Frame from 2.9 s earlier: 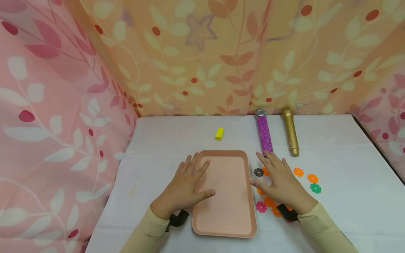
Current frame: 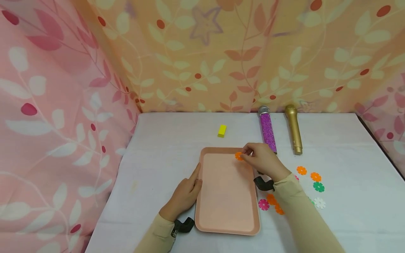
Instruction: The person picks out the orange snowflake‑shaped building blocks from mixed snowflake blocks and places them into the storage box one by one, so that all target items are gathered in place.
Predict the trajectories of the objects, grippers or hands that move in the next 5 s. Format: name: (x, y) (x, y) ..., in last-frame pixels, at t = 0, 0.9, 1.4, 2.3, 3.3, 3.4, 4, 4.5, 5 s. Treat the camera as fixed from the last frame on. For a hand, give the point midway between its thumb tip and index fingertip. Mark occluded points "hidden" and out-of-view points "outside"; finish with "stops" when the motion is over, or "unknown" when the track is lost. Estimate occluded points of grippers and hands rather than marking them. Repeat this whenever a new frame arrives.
orange snowflake block: (239, 156) (213, 152) (208, 154) stops
right hand: (241, 156) (214, 154) (210, 155) (210, 157) (210, 158) (210, 158) (210, 158) (214, 159) (239, 155)

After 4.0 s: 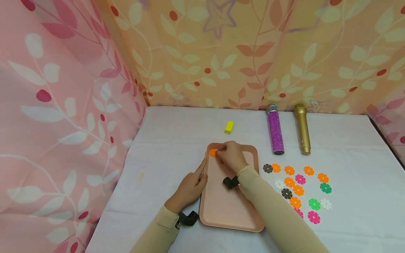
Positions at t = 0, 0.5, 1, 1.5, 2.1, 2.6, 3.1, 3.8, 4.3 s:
orange snowflake block: (276, 168) (276, 168) (276, 168) (276, 168) (276, 167) (277, 168) (273, 157) (251, 147) (233, 149)
right hand: (216, 154) (221, 155) (247, 153) (272, 159) (276, 168) (280, 168) (276, 157) (254, 147) (237, 149)

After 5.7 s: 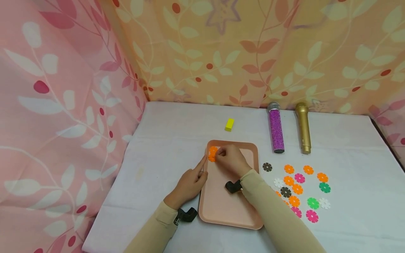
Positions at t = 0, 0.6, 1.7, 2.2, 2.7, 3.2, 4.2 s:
right hand: (215, 158) (215, 158) (220, 153) (239, 154) (272, 156) (289, 166) (289, 166)

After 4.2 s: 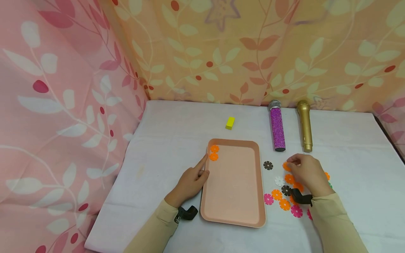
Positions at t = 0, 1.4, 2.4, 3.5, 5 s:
orange snowflake block: (287, 166) (242, 149) (214, 160) (213, 165) (213, 164)
right hand: (289, 165) (246, 148) (217, 159) (216, 163) (248, 159)

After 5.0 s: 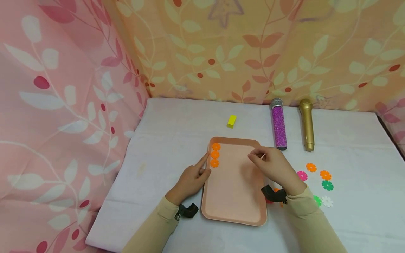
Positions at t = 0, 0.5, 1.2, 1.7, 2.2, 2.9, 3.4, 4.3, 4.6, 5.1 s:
orange snowflake block: (290, 178) (290, 178) (290, 177) (291, 178) (284, 169) (260, 156) (236, 158) (216, 170) (214, 172) (214, 173)
right hand: (249, 157) (283, 165) (292, 179) (294, 177) (288, 168) (264, 156) (240, 159) (218, 170) (219, 174) (218, 174)

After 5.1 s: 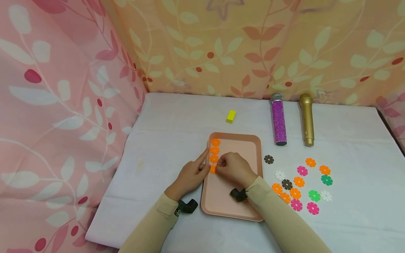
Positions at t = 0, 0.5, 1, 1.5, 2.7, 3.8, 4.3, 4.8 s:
orange snowflake block: (277, 188) (277, 188) (277, 188) hidden (276, 187) (274, 179) (270, 166) (250, 160)
right hand: (218, 170) (218, 170) (219, 166) (239, 171) (276, 190) (276, 180) (272, 167) (255, 162)

